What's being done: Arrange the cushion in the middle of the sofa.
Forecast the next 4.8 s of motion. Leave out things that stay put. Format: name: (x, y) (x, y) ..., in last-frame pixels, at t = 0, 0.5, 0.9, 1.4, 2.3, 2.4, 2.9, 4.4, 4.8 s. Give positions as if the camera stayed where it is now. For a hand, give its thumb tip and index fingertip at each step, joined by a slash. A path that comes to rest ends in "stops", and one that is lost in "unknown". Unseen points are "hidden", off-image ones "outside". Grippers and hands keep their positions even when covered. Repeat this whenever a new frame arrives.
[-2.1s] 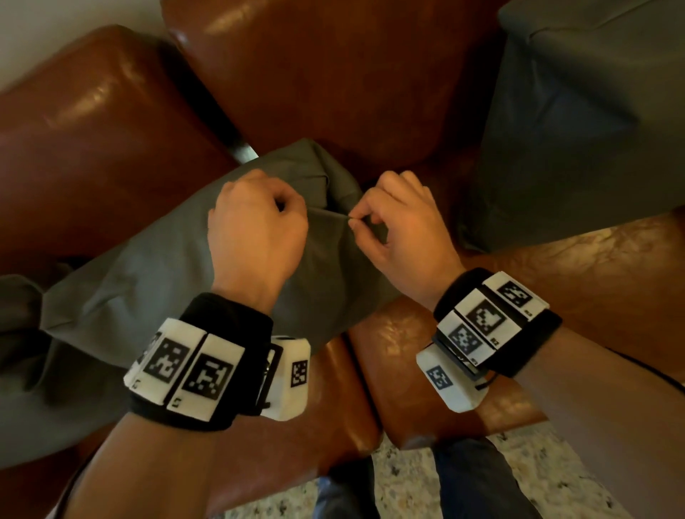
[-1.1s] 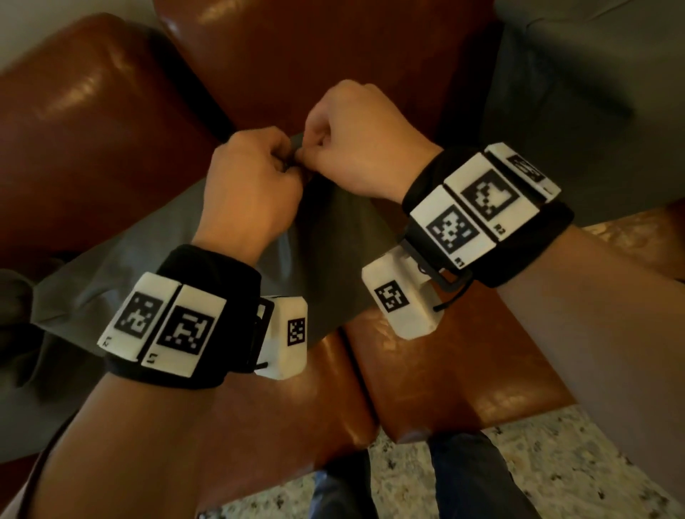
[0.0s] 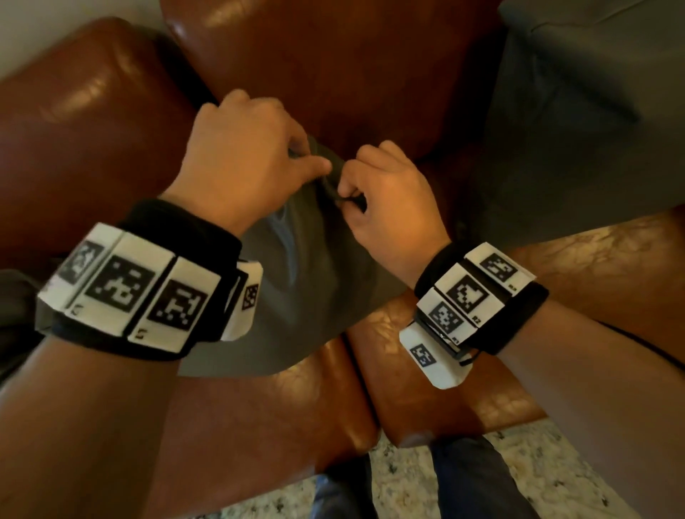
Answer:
olive green cushion: (230, 273) (239, 273) (236, 270) (234, 272) (229, 278) (230, 272) (225, 258) (237, 261) (255, 250)
left hand: (331, 147)/(305, 155) (316, 180)/(338, 158) (301, 136)/(306, 142) (301, 131)/(307, 139) (315, 127)/(322, 134) (314, 124)/(319, 122) (333, 170)/(308, 136) (339, 210)/(317, 177) (173, 200)/(189, 181)
right hand: (345, 203)/(344, 200) (342, 211)/(339, 211) (341, 220)/(343, 220) (331, 159)/(341, 187) (326, 133)/(339, 164) (345, 113)/(354, 144) (343, 135)/(338, 141) (411, 264)/(404, 276) (397, 264)/(389, 275)

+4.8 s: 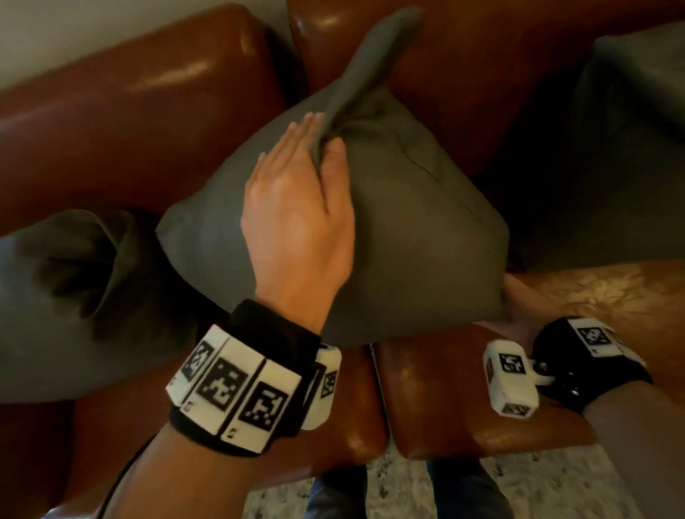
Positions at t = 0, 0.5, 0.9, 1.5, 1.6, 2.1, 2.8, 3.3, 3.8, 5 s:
olive green cushion: (348, 214) (345, 215) (316, 241) (353, 226) (355, 229) (346, 230) (304, 239) (272, 246) (279, 254) (272, 251)
left hand: (332, 138)/(325, 135) (212, 184)/(224, 185) (415, 263)/(377, 223) (278, 162)/(263, 217) (251, 162)/(256, 204) (234, 240)/(246, 260) (243, 243)/(243, 242) (196, 234)/(196, 243) (182, 233)/(183, 244) (169, 252)/(167, 253)
right hand: (461, 255)/(449, 265) (468, 211)/(478, 216) (384, 191)/(410, 198) (499, 220)/(492, 226) (505, 194)/(493, 203) (348, 186)/(360, 142) (209, 229)/(215, 211) (190, 248)/(204, 223) (191, 243)/(191, 237) (169, 235)/(176, 233)

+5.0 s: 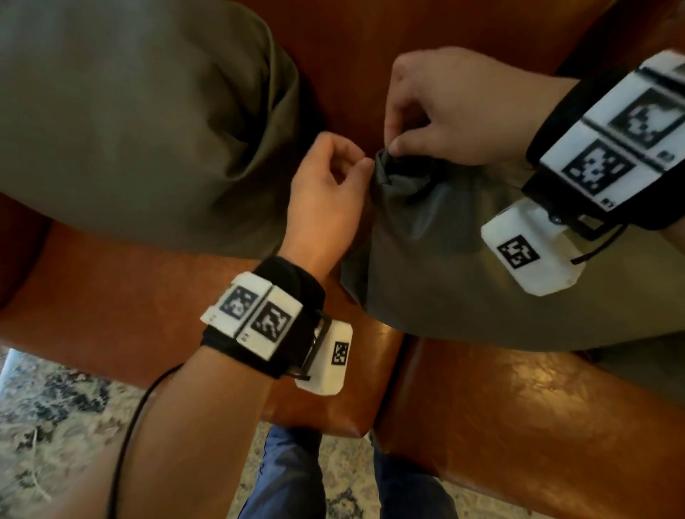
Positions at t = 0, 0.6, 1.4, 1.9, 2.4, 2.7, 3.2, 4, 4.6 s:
olive green cushion: (524, 251) (531, 254) (520, 253) (523, 249) (529, 248) (529, 247) (537, 242) outside outside
left hand: (367, 161)/(367, 162) (426, 178)/(377, 177) (364, 174)/(362, 173) (375, 174)/(373, 169) (391, 167)/(371, 178) (378, 151)/(372, 162) (379, 137)/(380, 166) outside (439, 226)/(391, 210)
right hand: (387, 143)/(391, 144) (378, 149)/(399, 151) (384, 146)/(383, 137) (384, 160)/(391, 149) (369, 160)/(385, 162) (365, 139)/(377, 134) (460, 149)/(458, 117) (640, 168)/outside outside

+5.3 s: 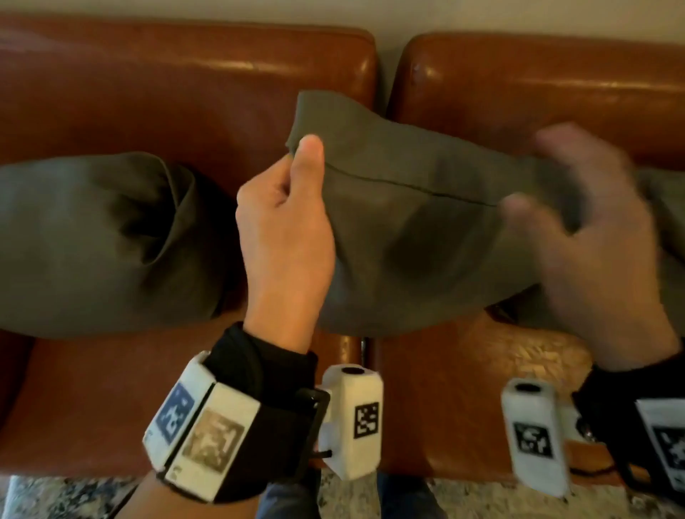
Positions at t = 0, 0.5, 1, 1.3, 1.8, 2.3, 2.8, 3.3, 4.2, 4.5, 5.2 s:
olive green cushion: (439, 219) (411, 225) (439, 225) (432, 226) (413, 226) (390, 236) (386, 233) (388, 236) (376, 233) (368, 233) (376, 235)
left hand: (310, 133)/(324, 197) (453, 131)/(460, 184) (294, 264)/(292, 301) (261, 240)/(268, 252) (243, 165)/(268, 186) (283, 165)/(244, 133) (338, 193)/(303, 160) (386, 191)/(360, 153) (289, 229)/(291, 221) (280, 263)/(286, 268) (288, 298)/(283, 274)
right hand: (502, 192)/(546, 124) (438, 158)/(419, 184) (559, 151)/(550, 154) (576, 163)/(573, 181) (575, 199)/(562, 201) (509, 174)/(556, 134) (446, 202)/(457, 177) (420, 192)/(437, 159) (339, 199)/(351, 165) stops

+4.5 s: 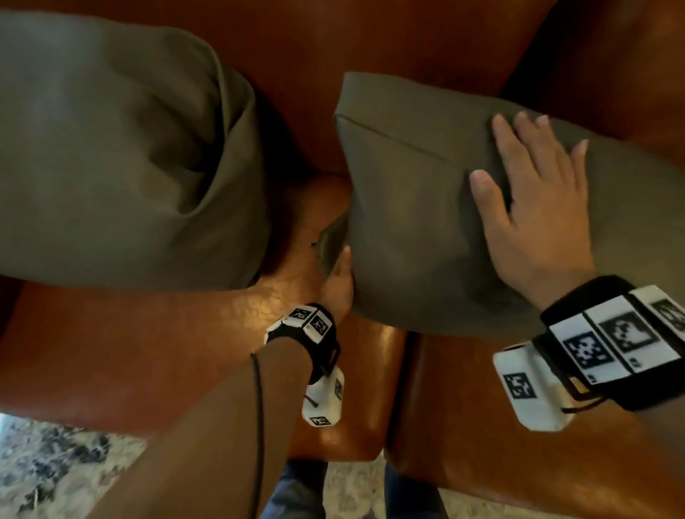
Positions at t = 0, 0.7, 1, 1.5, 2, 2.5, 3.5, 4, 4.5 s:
olive green cushion: (498, 219) (494, 220) (535, 233) (558, 228) (527, 215) (479, 199) (468, 205) (539, 229) (517, 222)
left hand: (346, 233)/(344, 237) (339, 274)/(334, 242) (421, 332)/(404, 339) outside (683, 234)/(651, 180) (670, 227)/(638, 174) (672, 238)/(635, 185) (672, 219)/(642, 163) (609, 195)/(580, 137)
right hand: (485, 168)/(506, 117) (479, 164)/(504, 115) (584, 177)/(608, 115) outside (582, 265)/(555, 249) (534, 280)/(528, 297) (514, 317)/(518, 320) (609, 277)/(598, 256) (601, 277)/(592, 261)

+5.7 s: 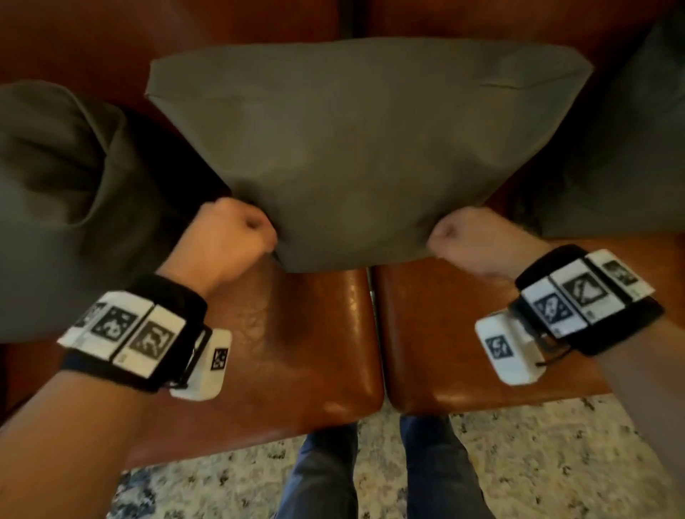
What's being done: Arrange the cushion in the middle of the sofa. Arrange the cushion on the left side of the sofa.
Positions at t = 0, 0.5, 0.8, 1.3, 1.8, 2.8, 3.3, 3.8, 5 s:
olive green cushion: (364, 155) (362, 148) (358, 147) (369, 147) (374, 153) (381, 149) stops
olive green cushion with tucked corners: (59, 209) (59, 209) (59, 209) (59, 209) (59, 209) (59, 209) (59, 209) (59, 209) (72, 218)
left hand: (273, 233)/(277, 243) (348, 275)/(348, 266) (302, 276)/(296, 266) (400, 119)/(388, 67) (374, 186)/(350, 130) (264, 292)/(262, 264) (205, 444)/(224, 434) outside outside
right hand: (430, 238)/(444, 258) (394, 265)/(387, 258) (447, 254)/(437, 253) (398, 99)/(387, 41) (406, 196)/(413, 142) (436, 277)/(442, 261) (375, 431)/(375, 414) (60, 475)/(84, 448) outside

